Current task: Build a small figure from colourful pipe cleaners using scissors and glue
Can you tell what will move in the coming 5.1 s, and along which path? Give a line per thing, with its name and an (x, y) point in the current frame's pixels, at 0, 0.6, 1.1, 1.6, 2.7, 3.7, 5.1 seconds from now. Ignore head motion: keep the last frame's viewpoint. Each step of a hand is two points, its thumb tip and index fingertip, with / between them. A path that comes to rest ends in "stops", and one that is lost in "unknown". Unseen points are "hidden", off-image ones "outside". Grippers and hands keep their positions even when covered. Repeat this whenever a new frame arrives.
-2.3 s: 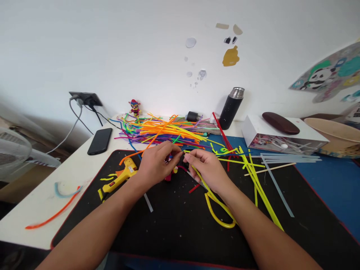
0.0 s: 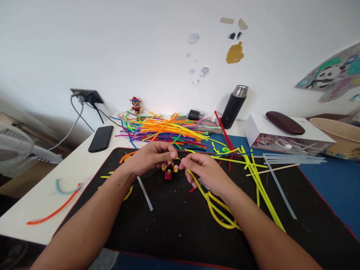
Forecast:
left hand: (179, 154)/(173, 160) (175, 156)/(171, 161) (174, 163)/(172, 167) (174, 167)/(173, 168) (172, 167)/(172, 169) (177, 160)/(172, 163) (189, 152)/(182, 157)
right hand: (181, 159)/(182, 170) (179, 161)/(181, 172) (176, 165)/(180, 176) (176, 165)/(180, 177) (178, 165)/(180, 175) (179, 163)/(181, 173) (181, 159)/(181, 167)

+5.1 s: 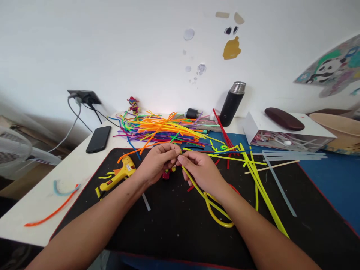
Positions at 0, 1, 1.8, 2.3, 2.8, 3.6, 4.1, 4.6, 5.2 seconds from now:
yellow pipe cleaner: (200, 191) (197, 192) (197, 192) (198, 192) (196, 181) (176, 158) (174, 159) (177, 155) (185, 173)
left hand: (185, 151)/(178, 156) (178, 156)/(173, 162) (173, 160)/(169, 164) (176, 160)/(171, 164) (181, 150)/(175, 158) (179, 155)/(173, 161) (175, 155)/(170, 164) (179, 157)/(176, 162) (178, 153)/(177, 158)

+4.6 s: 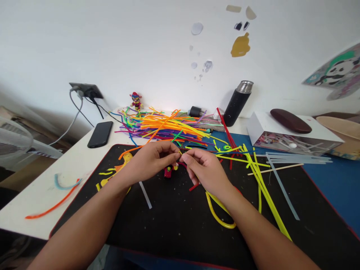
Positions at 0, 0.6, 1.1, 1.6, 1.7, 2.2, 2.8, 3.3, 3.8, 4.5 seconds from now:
yellow pipe cleaner: (181, 154) (188, 172) (187, 169) (188, 170) (187, 169) (179, 154) (178, 156) (178, 157) (179, 156) (200, 188)
left hand: (183, 155)/(179, 161) (182, 152)/(181, 157) (181, 150)/(180, 156) (181, 150)/(183, 153) (182, 150)/(182, 154) (179, 147)/(175, 156) (178, 154)/(173, 158) (179, 156)/(175, 158) stops
right hand: (182, 154)/(182, 163) (180, 158)/(179, 165) (179, 157)/(179, 167) (179, 157)/(180, 167) (179, 158)/(180, 167) (178, 160)/(179, 168) stops

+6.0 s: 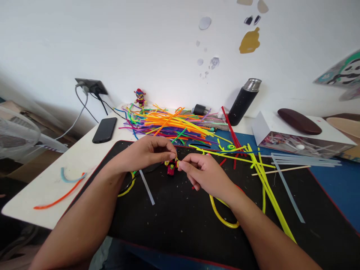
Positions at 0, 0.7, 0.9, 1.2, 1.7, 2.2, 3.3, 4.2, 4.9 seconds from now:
yellow pipe cleaner: (177, 159) (178, 159) (182, 154) (187, 151) (202, 176) (183, 155) (203, 183) (181, 158) (202, 183)
left hand: (177, 156)/(175, 160) (178, 158)/(174, 161) (183, 154)/(176, 157) (189, 148)/(181, 152) (184, 143)/(179, 149) (185, 151)/(180, 157) (186, 144)/(180, 152) (182, 157)/(178, 162) (190, 149)/(183, 157)
right hand: (179, 163)/(181, 173) (181, 160)/(183, 169) (182, 157)/(184, 166) (184, 153)/(184, 162) (187, 151)/(186, 161) (182, 158)/(183, 167) (184, 155)/(183, 163) (182, 158)/(183, 167) (184, 154)/(184, 163)

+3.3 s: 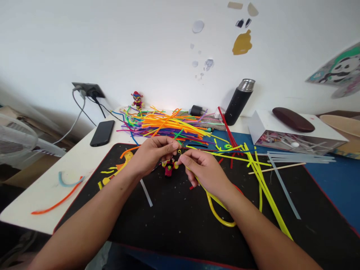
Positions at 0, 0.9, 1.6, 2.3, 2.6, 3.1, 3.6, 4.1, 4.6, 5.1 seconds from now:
yellow pipe cleaner: (199, 183) (177, 158) (198, 183) (202, 185) (202, 185) (205, 185) stops
left hand: (182, 145)/(176, 153) (178, 157)/(174, 162) (186, 150)/(180, 157) (182, 151)/(179, 158) (184, 152)/(180, 158) (182, 151)/(181, 152) stops

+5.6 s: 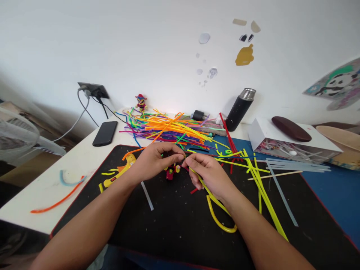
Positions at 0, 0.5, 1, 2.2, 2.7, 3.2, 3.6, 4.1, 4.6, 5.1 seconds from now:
yellow pipe cleaner: (205, 187) (218, 183) (223, 171) (235, 152) (211, 124) (213, 135) (219, 144) (219, 146) (221, 148) (221, 151)
scissors with yellow and red handles: (208, 197) (208, 197) (208, 197) (208, 197) (208, 197) (208, 197) (209, 191) (209, 190) (212, 197) (212, 205)
left hand: (185, 156)/(183, 160) (190, 147)/(186, 151) (186, 143)/(180, 148) (183, 141)/(176, 147) (176, 135)/(173, 143) (178, 139)/(174, 146) (180, 143)/(176, 148) stops
right hand: (185, 157)/(183, 167) (197, 149)/(194, 157) (206, 144)/(203, 151) (197, 148)/(194, 154) (194, 145)/(194, 153) (213, 186)/(213, 189) (221, 208)/(216, 195) (221, 207)/(217, 195) (216, 207)/(221, 204) (206, 210)/(210, 205)

